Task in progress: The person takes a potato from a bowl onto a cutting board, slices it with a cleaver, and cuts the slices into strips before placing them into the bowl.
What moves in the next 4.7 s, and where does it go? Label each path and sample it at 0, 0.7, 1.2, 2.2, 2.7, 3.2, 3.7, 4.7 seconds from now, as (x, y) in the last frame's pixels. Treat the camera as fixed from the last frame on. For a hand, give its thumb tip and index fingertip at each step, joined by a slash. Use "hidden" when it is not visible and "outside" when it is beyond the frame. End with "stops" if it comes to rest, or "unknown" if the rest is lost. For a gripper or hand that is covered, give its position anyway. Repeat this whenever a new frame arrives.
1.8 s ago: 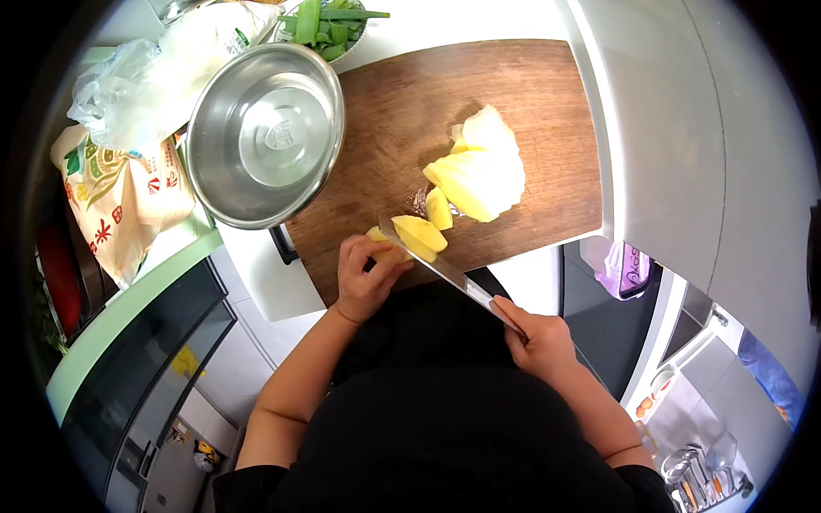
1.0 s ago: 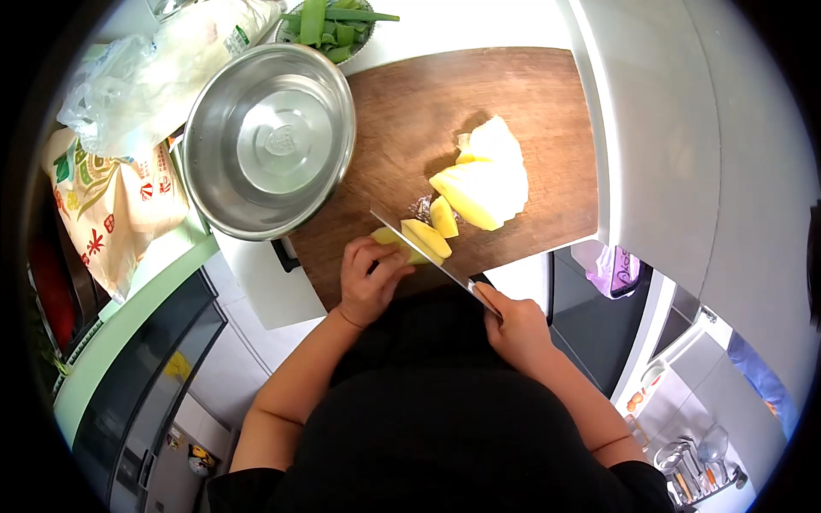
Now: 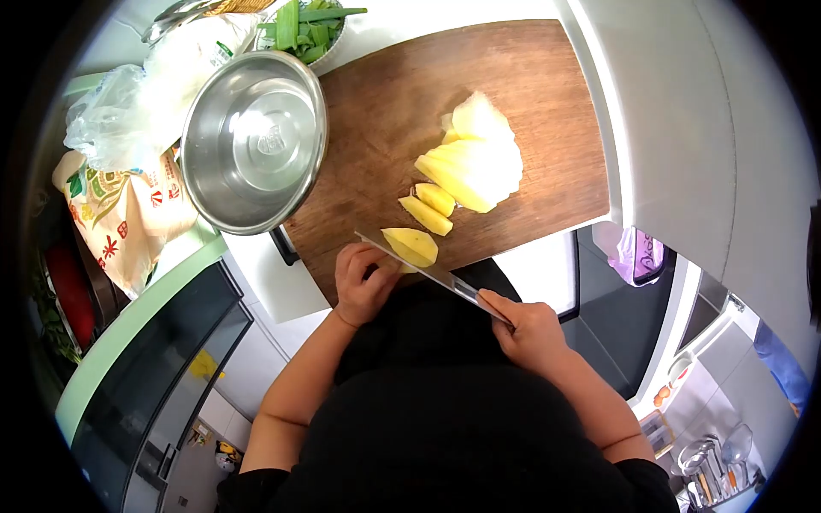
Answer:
steel cleaver: (416, 265) (412, 220) (495, 190) (591, 250) (614, 321) (650, 383) (620, 291) (561, 244)
bunch of potato offcuts: (430, 208) (430, 208) (430, 208) (407, 217) (540, 317) (662, 272) hidden hidden
broad potato slice: hidden hidden hidden hidden hidden hidden (460, 197) (439, 215)
left hand: (393, 274)/(393, 263) (396, 268)/(396, 260) (400, 260)/(387, 237) (417, 223)/(433, 194) (566, 290)/(572, 289) (663, 296)/(658, 250) (436, 211)/(422, 182) (413, 196)/(411, 189)
right hand: (494, 319)/(480, 291) (465, 295)/(463, 280) (519, 286)/(521, 294) (574, 329)/(568, 337) (587, 375)/(581, 379) (614, 408)/(608, 407) (590, 354)/(585, 360) (542, 323)/(541, 327)

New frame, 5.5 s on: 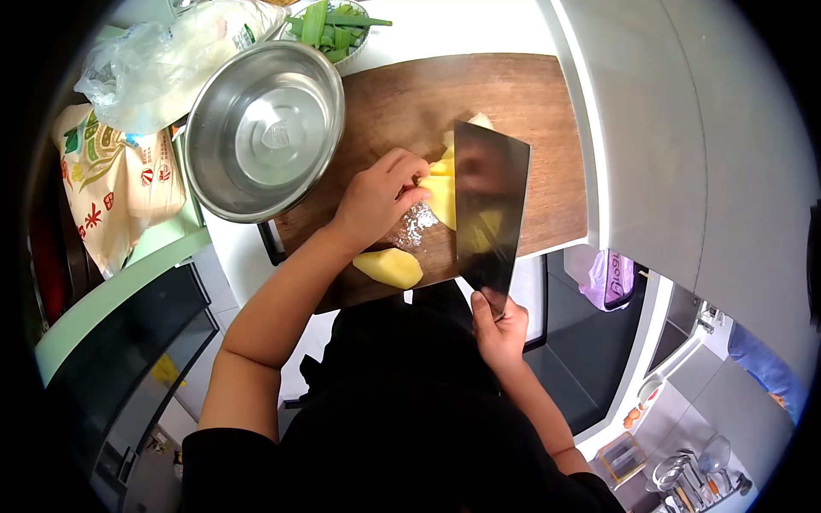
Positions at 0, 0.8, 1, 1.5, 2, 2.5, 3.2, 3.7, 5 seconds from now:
steel cleaver: (489, 208) (429, 220) (427, 216) (423, 206) (568, 288) (627, 401) (608, 315) (566, 264) (521, 218)
peeled potato chunk: (389, 267) (389, 267) (389, 267) (389, 267) (389, 267) (389, 267) (389, 267) (389, 267) (428, 270)
broad potato slice: (439, 199) (406, 215) (406, 215) (411, 219) (428, 208) (428, 208) (444, 216) (462, 207) (462, 207)
small potato sliver: hidden hidden hidden (399, 214) (450, 269) (651, 301) hidden hidden hidden
left hand: (425, 196)/(421, 173) (394, 213)/(382, 210) (395, 212)/(380, 212) (399, 219)/(387, 215) (442, 268)/(435, 265) (651, 317)/(668, 294) (431, 228)/(438, 191) (388, 220)/(388, 194) (420, 278)/(412, 273)
right hand: (473, 293)/(473, 297) (448, 306)/(447, 298) (442, 299)/(446, 302) (443, 290)/(442, 279) (534, 356)/(530, 367) (590, 428)/(585, 427) (578, 371)/(573, 376) (544, 338)/(541, 344) (537, 295)/(535, 287)

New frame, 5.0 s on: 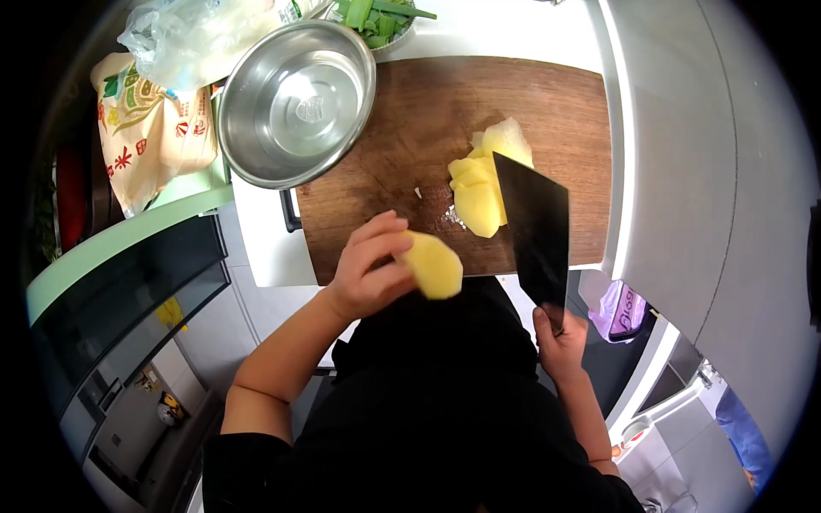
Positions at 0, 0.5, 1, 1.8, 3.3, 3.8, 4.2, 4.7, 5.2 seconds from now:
steel cleaver: (536, 231) (460, 226) (426, 241) (446, 193) (614, 326) (633, 445) (620, 395) (543, 285) (409, 239)
peeled potato chunk: (430, 264) (425, 236) (431, 238) (422, 245) (406, 221) (406, 221) (406, 221) (422, 231) (424, 237)
potato end piece: hidden hidden hidden (432, 247) (512, 275) (626, 362) hidden hidden hidden
left hand: (421, 271)/(410, 264) (418, 255)/(422, 238) (416, 252)/(416, 239) (411, 254)/(420, 235) (498, 286)/(530, 253) (627, 368)/(627, 352) (555, 350)/(568, 344) (413, 264)/(416, 252) (396, 259)/(409, 251)
right hand: (537, 311)/(537, 303) (499, 309)/(498, 294) (482, 315)/(477, 281) (472, 280)/(469, 255) (554, 397)/(549, 398) (589, 466)/(583, 471) (579, 431)/(574, 432) (526, 364)/(521, 366) (468, 320)/(469, 289)

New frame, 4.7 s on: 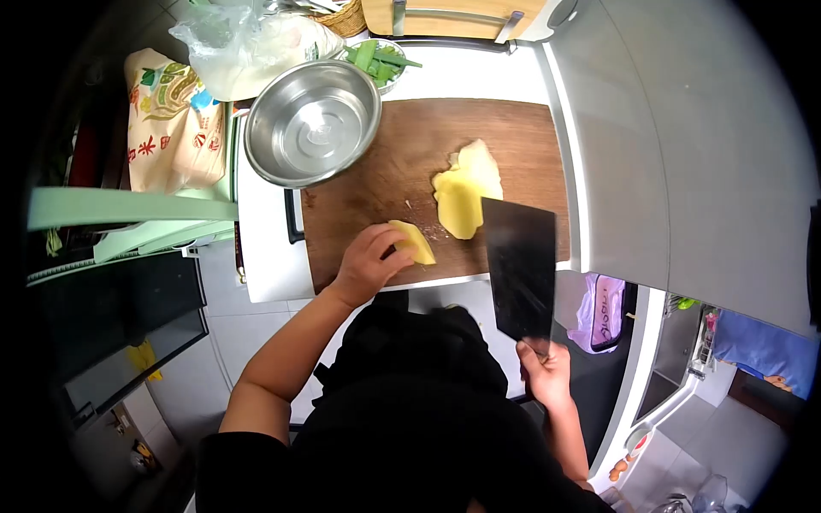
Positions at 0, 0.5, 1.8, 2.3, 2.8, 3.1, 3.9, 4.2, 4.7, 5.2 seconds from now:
steel cleaver: (521, 269) (403, 239) (412, 217) (413, 209) (402, 235) (407, 245) (394, 216) (406, 211) (394, 237) (395, 237)
left hand: (407, 262)/(410, 246) (390, 262)/(402, 254) (401, 253)/(410, 244) (402, 253)/(408, 241) (390, 259)/(402, 250) (389, 259)/(401, 251) (399, 253)/(406, 243) (397, 253)/(409, 242) (388, 262)/(400, 252) (387, 263)/(399, 253)
right hand: (519, 344)/(514, 349) (460, 306)/(458, 275) (461, 292)/(455, 269) (455, 285)/(452, 260) (463, 302)/(462, 273) (467, 313)/(464, 281) (446, 281)/(443, 260) (451, 288)/(449, 259) (458, 303)/(457, 271) (452, 299)/(452, 269)

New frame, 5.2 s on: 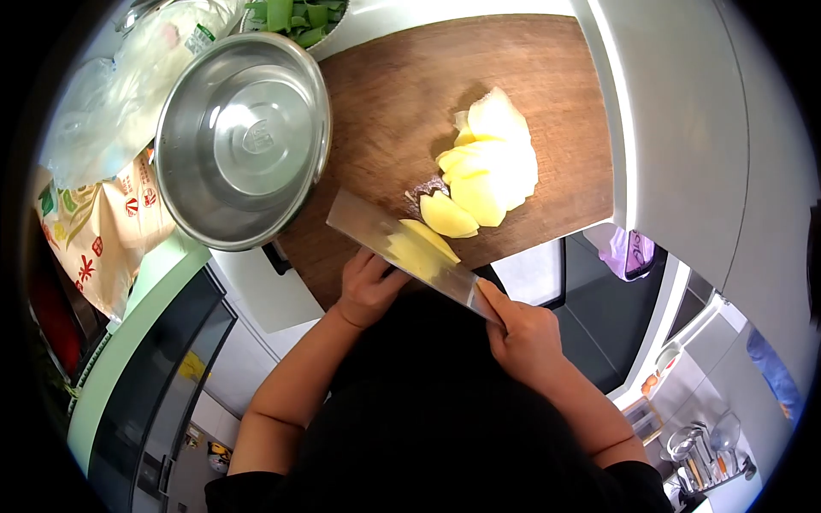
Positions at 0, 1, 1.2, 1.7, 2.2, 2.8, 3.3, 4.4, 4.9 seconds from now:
steel cleaver: (402, 248) (403, 244) (404, 247) (396, 234) (418, 207) (413, 226) (425, 226) (479, 227) (436, 243)
left hand: (400, 272)/(411, 262) (403, 271)/(414, 259) (403, 272)/(412, 263) (403, 269)/(413, 258) (406, 270)/(419, 254) (410, 270)/(421, 255) (410, 269)/(422, 252) (414, 277)/(424, 252) (422, 262)/(418, 251)
right hand: (487, 314)/(483, 280) (491, 320)/(484, 286) (486, 319)/(482, 286) (473, 306)/(469, 273) (478, 300)/(469, 269) (482, 317)/(473, 285) (492, 317)/(481, 285) (521, 312)/(518, 285) (505, 313)/(497, 284)

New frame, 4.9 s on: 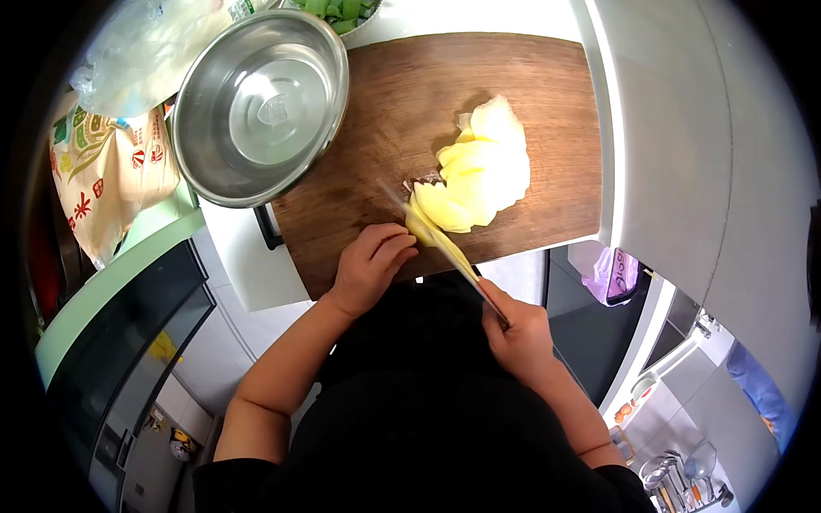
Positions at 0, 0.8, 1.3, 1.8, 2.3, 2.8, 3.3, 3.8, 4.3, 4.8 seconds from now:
steel cleaver: (427, 233) (400, 240) (397, 234) (396, 213) (392, 237) (410, 301) (437, 300) (492, 224) (517, 222) (535, 226)
thin half-moon potato slice: (452, 253) (443, 257) (440, 255) (438, 246) (447, 248) (456, 268) (449, 198) (440, 206) hidden hidden
left hand: (411, 251)/(409, 238) (399, 254)/(406, 243) (401, 253)/(405, 242) (408, 248)/(411, 239) (363, 315)/(366, 333) (451, 277)/(467, 236) (440, 202)/(450, 191) (409, 228)/(410, 213) (439, 255)/(435, 226) (451, 233)/(456, 196)
right hand: (487, 309)/(482, 278) (467, 311)/(468, 277) (460, 303)/(463, 270) (459, 289)/(457, 255) (484, 290)/(481, 257) (514, 313)/(497, 277) (535, 326)/(525, 294) (540, 310)/(543, 289) (533, 310)/(534, 289) (544, 310)/(546, 316)

